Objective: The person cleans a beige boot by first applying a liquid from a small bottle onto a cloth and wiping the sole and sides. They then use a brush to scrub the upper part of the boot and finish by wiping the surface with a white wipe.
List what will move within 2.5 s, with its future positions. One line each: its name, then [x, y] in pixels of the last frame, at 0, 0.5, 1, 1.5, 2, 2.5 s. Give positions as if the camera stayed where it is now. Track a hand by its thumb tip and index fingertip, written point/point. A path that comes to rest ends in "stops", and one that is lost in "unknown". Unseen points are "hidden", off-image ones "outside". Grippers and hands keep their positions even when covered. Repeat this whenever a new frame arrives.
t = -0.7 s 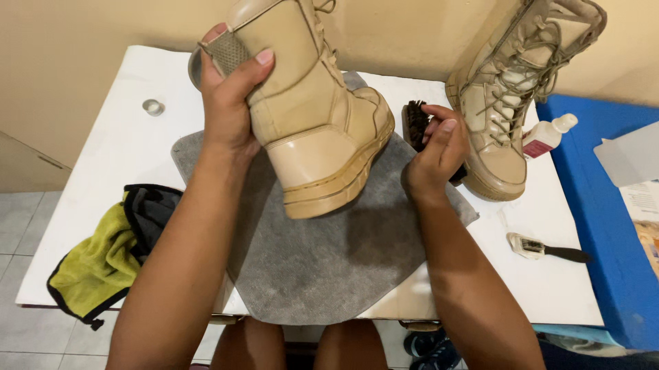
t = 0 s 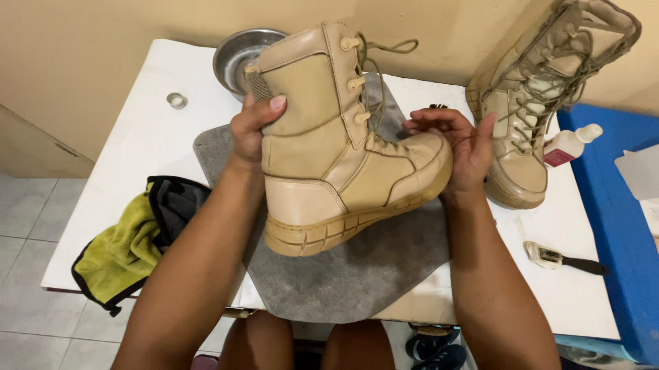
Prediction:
beige lace-up boot: [335, 154] [341, 159] [347, 159] [346, 143] [352, 140] [354, 139]
left hand: [283, 107]/[286, 61] [292, 97]/[297, 70] [313, 94]/[309, 89] [301, 86]/[315, 91] [305, 86]/[318, 77] [296, 81]/[310, 102]
right hand: [496, 119]/[426, 114] [529, 123]/[445, 117] [512, 179]/[448, 155] [463, 202]/[448, 152] [466, 206]/[451, 165] [476, 176]/[464, 156]

